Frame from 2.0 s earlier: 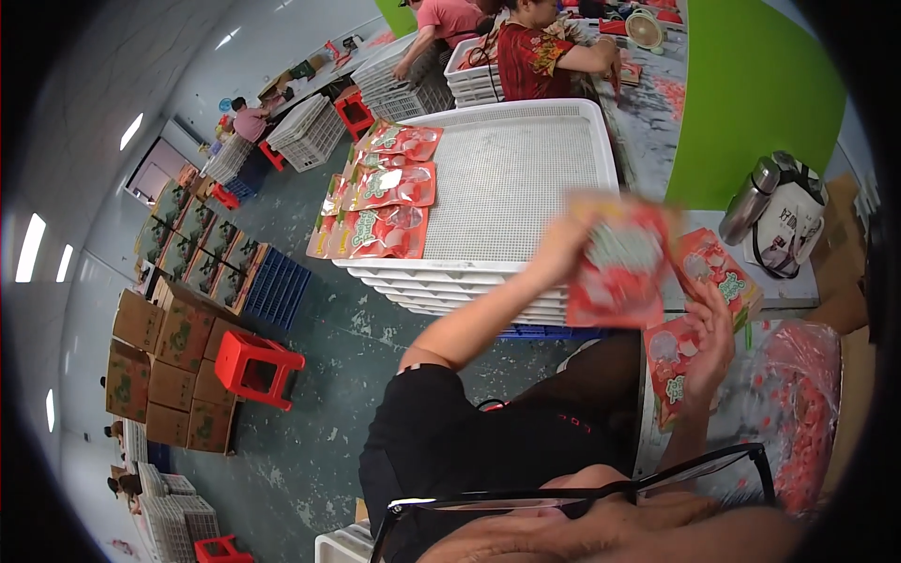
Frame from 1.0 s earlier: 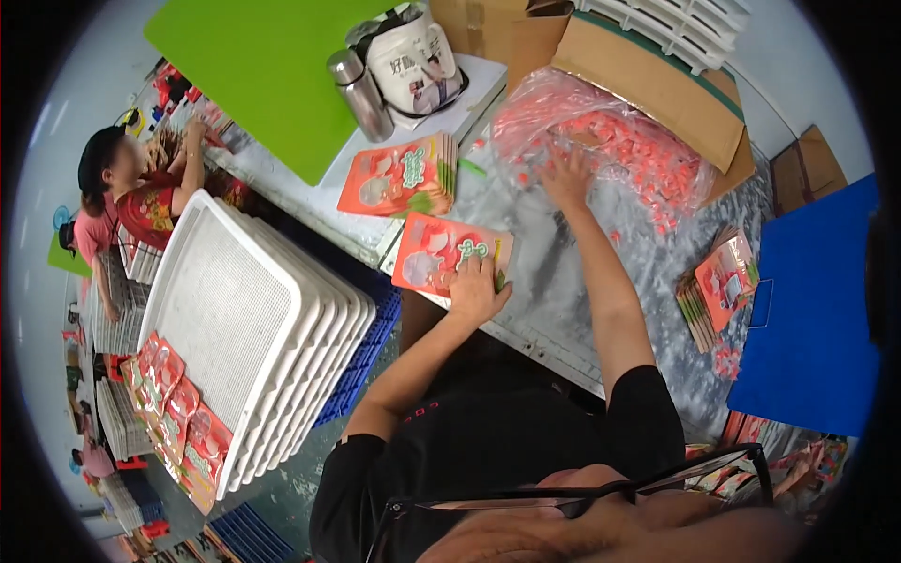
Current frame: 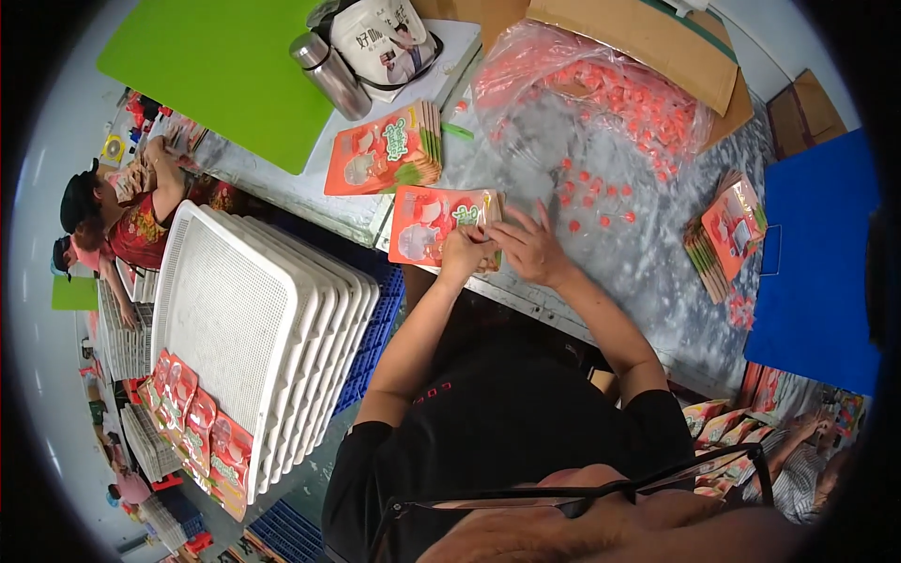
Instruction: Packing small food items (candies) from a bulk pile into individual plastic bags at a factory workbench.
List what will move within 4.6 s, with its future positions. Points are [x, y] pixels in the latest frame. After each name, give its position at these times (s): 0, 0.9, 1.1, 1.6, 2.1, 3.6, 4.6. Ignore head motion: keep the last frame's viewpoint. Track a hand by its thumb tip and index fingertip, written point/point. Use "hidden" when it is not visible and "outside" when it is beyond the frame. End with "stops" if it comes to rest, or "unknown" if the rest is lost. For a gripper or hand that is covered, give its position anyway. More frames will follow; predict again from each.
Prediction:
red candy pouch: [442, 228] [475, 249] [484, 262] [483, 257] [479, 255] [487, 243] [472, 233]
left hand: [496, 242]/[482, 246] [490, 266]/[492, 218] [495, 297]/[513, 223] [482, 281]/[481, 229] [478, 279]/[472, 227] [516, 268]/[512, 217] [496, 251]/[459, 210]
right hand: [509, 246]/[495, 223] [484, 274]/[478, 257] [500, 292]/[493, 278] [581, 217]/[580, 202] [606, 222]/[602, 203] [529, 205]/[532, 203] [558, 191]/[572, 160]

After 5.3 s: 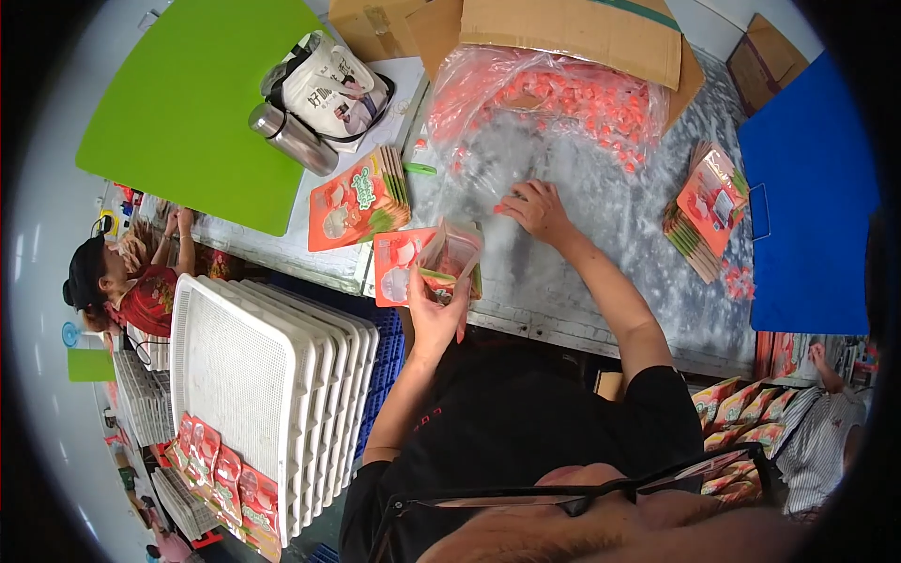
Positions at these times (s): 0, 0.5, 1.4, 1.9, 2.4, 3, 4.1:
red candy pouch: [446, 265] [436, 259] [442, 254] [443, 262] [437, 272] [449, 265] [494, 262]
left hand: [468, 280]/[436, 249] [464, 278]/[448, 231] [467, 271]/[425, 237] [463, 284]/[428, 250] [458, 296]/[428, 262] [468, 292]/[437, 257] [511, 277]/[479, 233]
right hand: [509, 211]/[507, 202] [515, 219]/[510, 215] [576, 116]/[584, 107] [558, 194]/[557, 165] [556, 232]/[561, 197] [527, 235]/[536, 199] [482, 216]/[484, 211]

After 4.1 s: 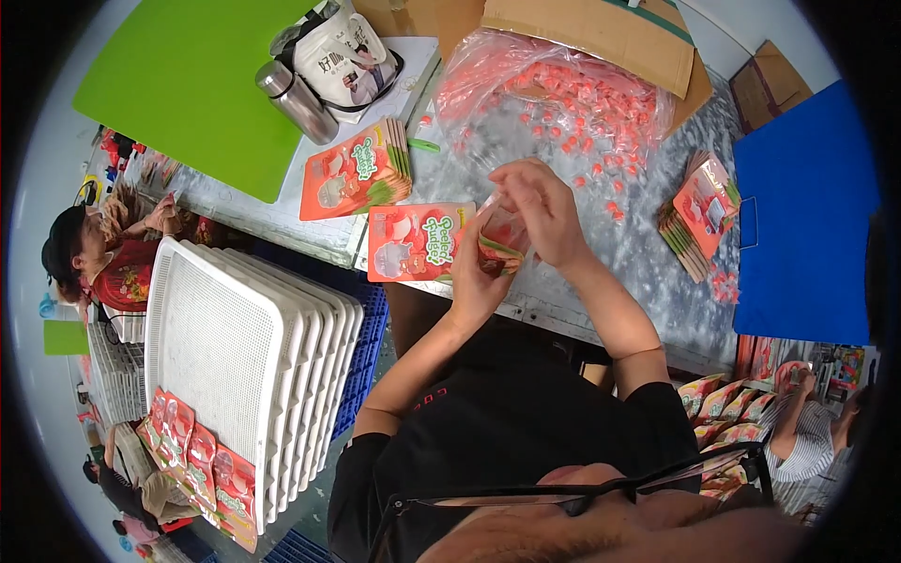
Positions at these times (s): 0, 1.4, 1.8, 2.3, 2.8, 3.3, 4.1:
red candy pouch: [498, 242] [501, 238] [503, 264] [510, 288] [485, 286] [467, 279] [457, 301]
left hand: [512, 259]/[487, 212] [522, 261]/[476, 206] [507, 275]/[508, 241] [516, 286]/[512, 262] [487, 269]/[490, 251] [451, 255]/[460, 243] [444, 252]/[461, 239]
right hand: [501, 191]/[499, 187] [524, 261]/[519, 247] [536, 282]/[538, 267] [530, 286]/[528, 277] [520, 281]/[508, 260] [507, 235]/[499, 230] [487, 224]/[479, 221]

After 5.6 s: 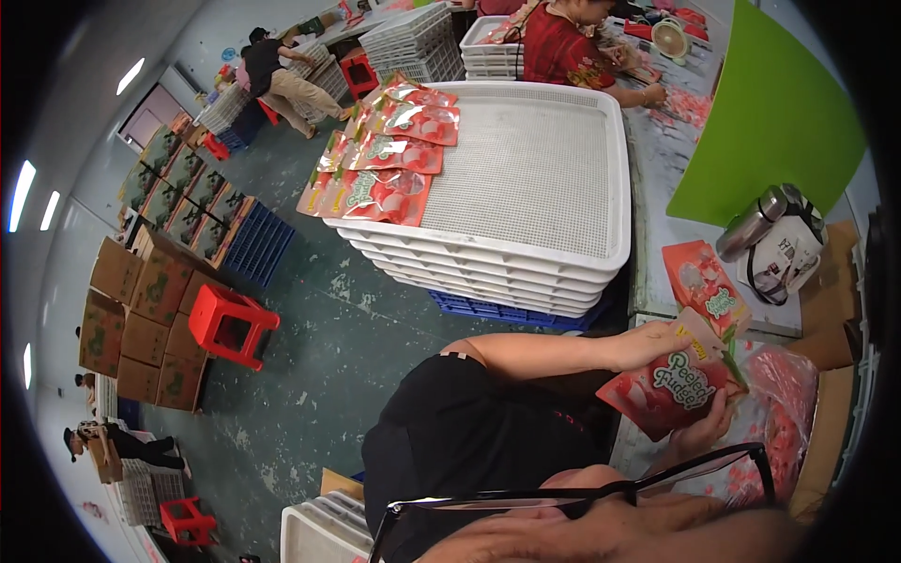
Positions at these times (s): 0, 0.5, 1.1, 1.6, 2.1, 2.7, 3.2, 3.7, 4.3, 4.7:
red candy pouch: [676, 380] [647, 311] [414, 120] [430, 117] [421, 113] stops
red candy pouch: [663, 366] [663, 366] [663, 366] [663, 366] [663, 366] [664, 360] [667, 356] [673, 410] [639, 414] [634, 412]
left hand: [691, 341]/[697, 363] [633, 255]/[645, 271] [411, 174]/[388, 147] [476, 173]/[471, 146] [654, 419]/[663, 395] [665, 407]/[659, 400] [679, 408]/[680, 402] [640, 449]/[691, 422] [616, 420]/[659, 405] [615, 421]/[653, 401]
right hand: [726, 391]/[725, 375] [710, 321]/[707, 300] [733, 428]/[731, 423] [717, 456]/[715, 450] [686, 457]/[686, 452] [665, 423]/[675, 412] [649, 411]/[664, 399] [641, 427]/[651, 414] [709, 440]/[735, 442] [705, 443]/[725, 440]

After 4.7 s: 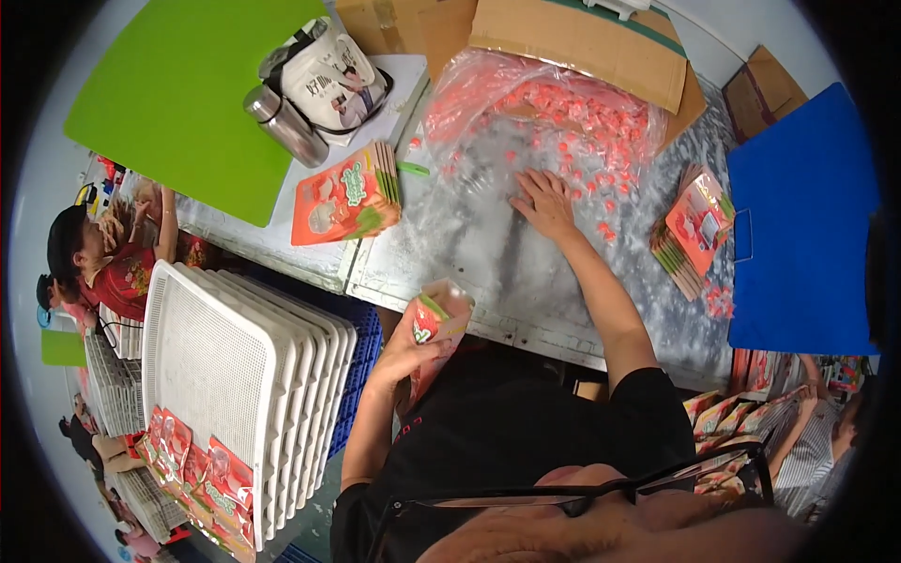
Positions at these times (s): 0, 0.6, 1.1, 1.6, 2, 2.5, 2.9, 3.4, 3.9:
red candy pouch: [434, 331] [442, 332] [438, 333] [439, 331] [436, 332] [432, 329] [435, 308] [441, 290] [471, 278]
handful of red wrapped candies: hidden hidden [530, 265] [530, 265] [530, 265] [530, 265] [499, 254] [488, 264] [505, 253]
left hand: [444, 346]/[435, 292] [450, 351]/[443, 292] [450, 348]/[445, 290] [451, 350]/[449, 292] [444, 349]/[444, 293] [441, 345]/[437, 288] [445, 329]/[425, 276] [455, 309]/[453, 252] [485, 300]/[469, 242]
right hand: [515, 201]/[520, 172] [533, 229]/[535, 202] [562, 238]/[547, 225] [606, 248]/[597, 237] [572, 263]/[570, 255] [519, 279]/[524, 242] [494, 277]/[488, 251] [487, 273]/[487, 266] [496, 241]/[489, 236]

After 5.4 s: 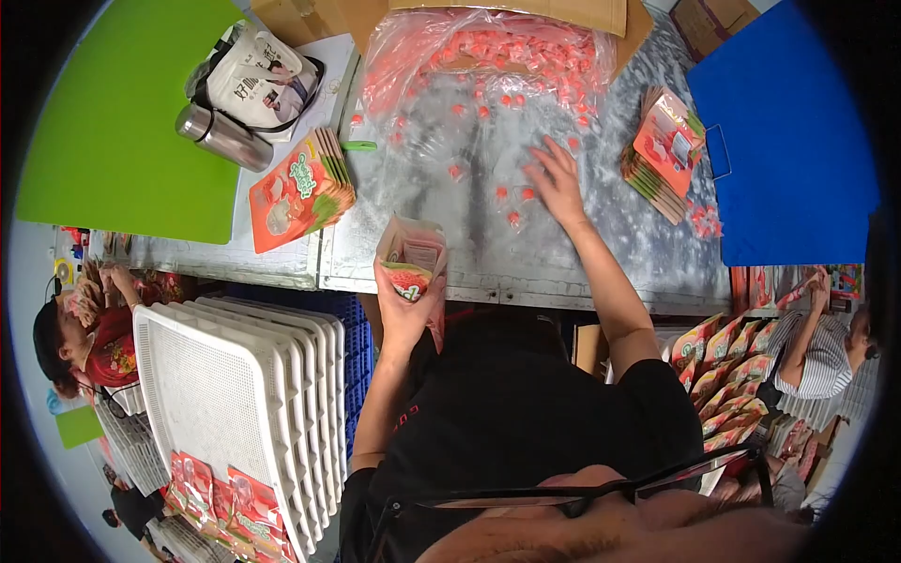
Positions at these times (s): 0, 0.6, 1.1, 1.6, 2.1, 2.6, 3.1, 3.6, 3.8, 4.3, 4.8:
red candy pouch: [412, 267] [406, 266] [406, 265] [406, 266] [409, 268] [442, 248] [439, 256] [458, 242] [431, 231] [421, 256] [432, 263]
handful of red wrapped candies: [510, 197] [479, 192] [480, 207] [471, 215] [470, 209] [514, 175] [477, 209] hidden hidden hidden hidden
left hand: [440, 280]/[396, 245] [434, 280]/[391, 247] [435, 279]/[393, 245] [436, 278]/[392, 245] [438, 281]/[393, 242] [455, 269]/[426, 220] [463, 263]/[429, 212] [480, 259]/[449, 204] [462, 253]/[415, 208] [445, 267]/[406, 231] [453, 284]/[413, 238]
right hand: [538, 166]/[536, 147] [469, 202]/[456, 170] [470, 227]/[465, 185] [458, 234]/[446, 202] [459, 216]/[465, 214] [492, 164]/[489, 166] [454, 206]/[458, 200] [477, 224]/[464, 204] [525, 198]/[535, 171] [541, 116]/[558, 88] [547, 157]/[551, 135]

